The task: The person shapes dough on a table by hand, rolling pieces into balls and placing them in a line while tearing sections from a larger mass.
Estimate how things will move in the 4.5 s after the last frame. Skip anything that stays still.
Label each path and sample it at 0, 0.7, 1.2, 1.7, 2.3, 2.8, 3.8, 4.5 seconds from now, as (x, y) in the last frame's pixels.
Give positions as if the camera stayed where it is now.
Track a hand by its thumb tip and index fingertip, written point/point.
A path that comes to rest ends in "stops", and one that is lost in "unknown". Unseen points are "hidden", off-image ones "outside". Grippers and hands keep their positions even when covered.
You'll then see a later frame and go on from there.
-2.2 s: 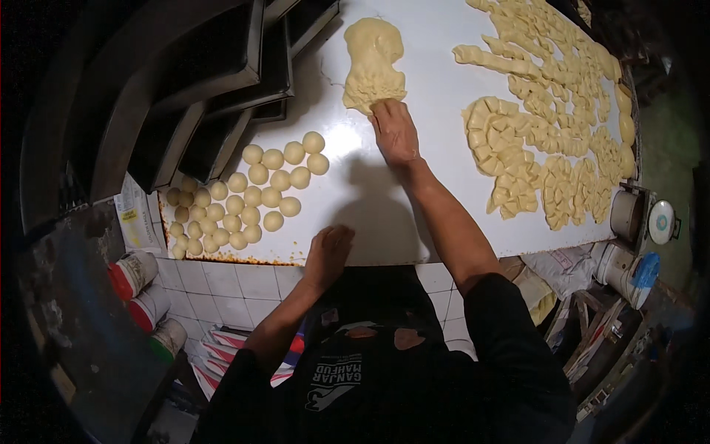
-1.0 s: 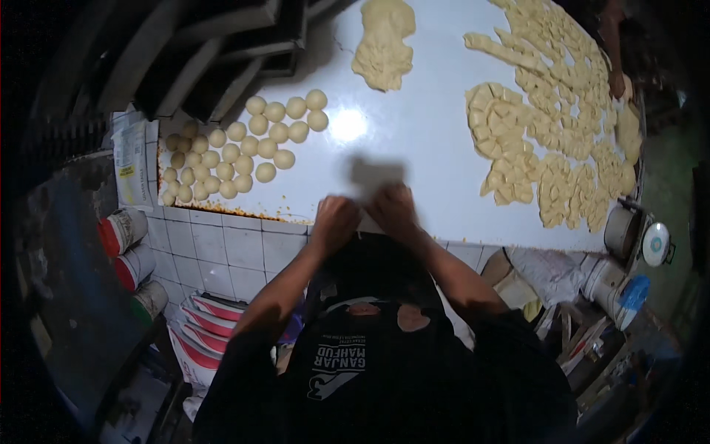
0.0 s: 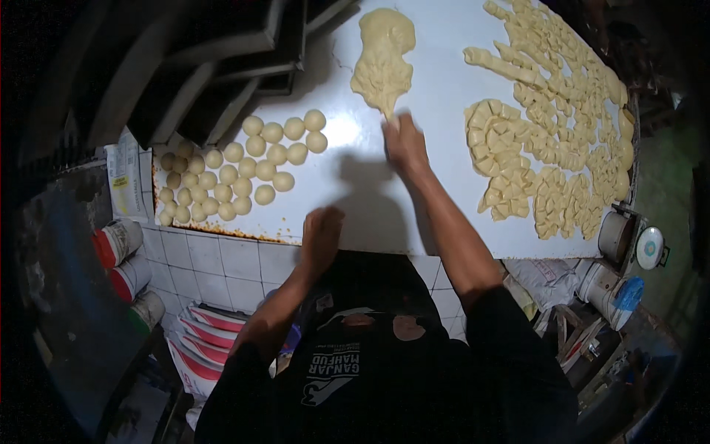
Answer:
round dough ball: (264, 195) (264, 195) (265, 196) hidden hidden hidden (356, 210) (371, 220)
left hand: (343, 225)/(340, 218) (346, 210)/(344, 203) (307, 209)/(299, 193) (357, 215)/(352, 208) (349, 206)/(344, 202) (332, 253)/(318, 237) (333, 319)/(326, 312) (312, 307)/(307, 300)
right hand: (391, 137)/(395, 137) (383, 205)/(384, 195) (328, 218)/(333, 200) (369, 208)/(378, 201) (388, 199)/(389, 190) (310, 213)/(307, 194) (342, 219)/(339, 209) (374, 225)/(371, 200)

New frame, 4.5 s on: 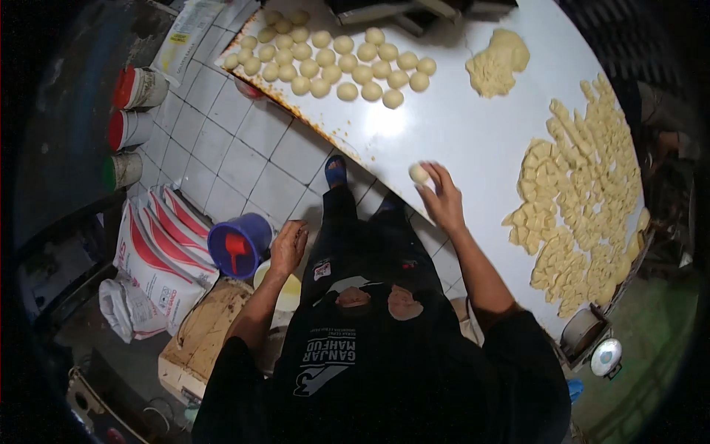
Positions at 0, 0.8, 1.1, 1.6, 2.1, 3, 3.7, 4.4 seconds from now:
round dough ball: (419, 173) (334, 106) stops
small dough piece: hidden hidden (508, 213) (390, 160) hidden hidden hidden hidden
small dough piece: hidden hidden (510, 229) (469, 219) hidden hidden hidden hidden
left hand: (305, 232)/(305, 222) (445, 169)/(455, 147) (501, 222)/(511, 213) (390, 173)/(392, 157) (438, 165)/(434, 157) (420, 168)/(422, 161) (434, 137)/(440, 128) (431, 188)/(429, 182)
right hand: (416, 181)/(425, 160) (489, 235)/(492, 233) (507, 237)/(514, 233) (466, 229)/(471, 231) (456, 176)/(469, 177) (454, 186)/(464, 186) (476, 150)/(481, 153) (456, 193)/(464, 183)

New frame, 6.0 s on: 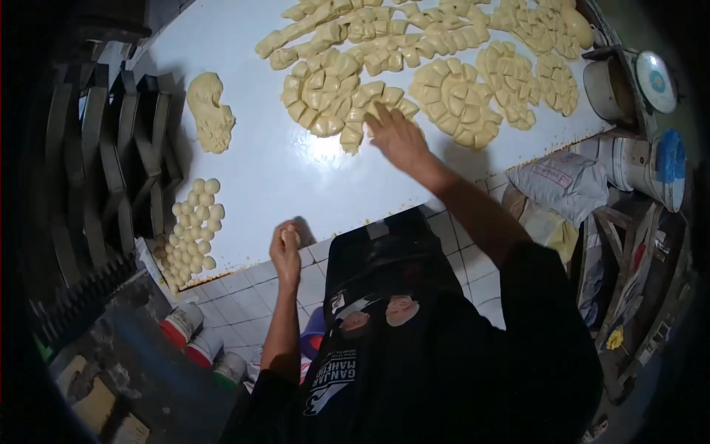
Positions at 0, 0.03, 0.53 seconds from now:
cut dough portion: (375, 118) (373, 119) (288, 188)
left hand: (296, 231)/(303, 230) (288, 229)/(294, 227) (286, 233)/(270, 211)
right hand: (368, 156)/(368, 135) (368, 142)/(369, 124) (283, 199)/(281, 192)

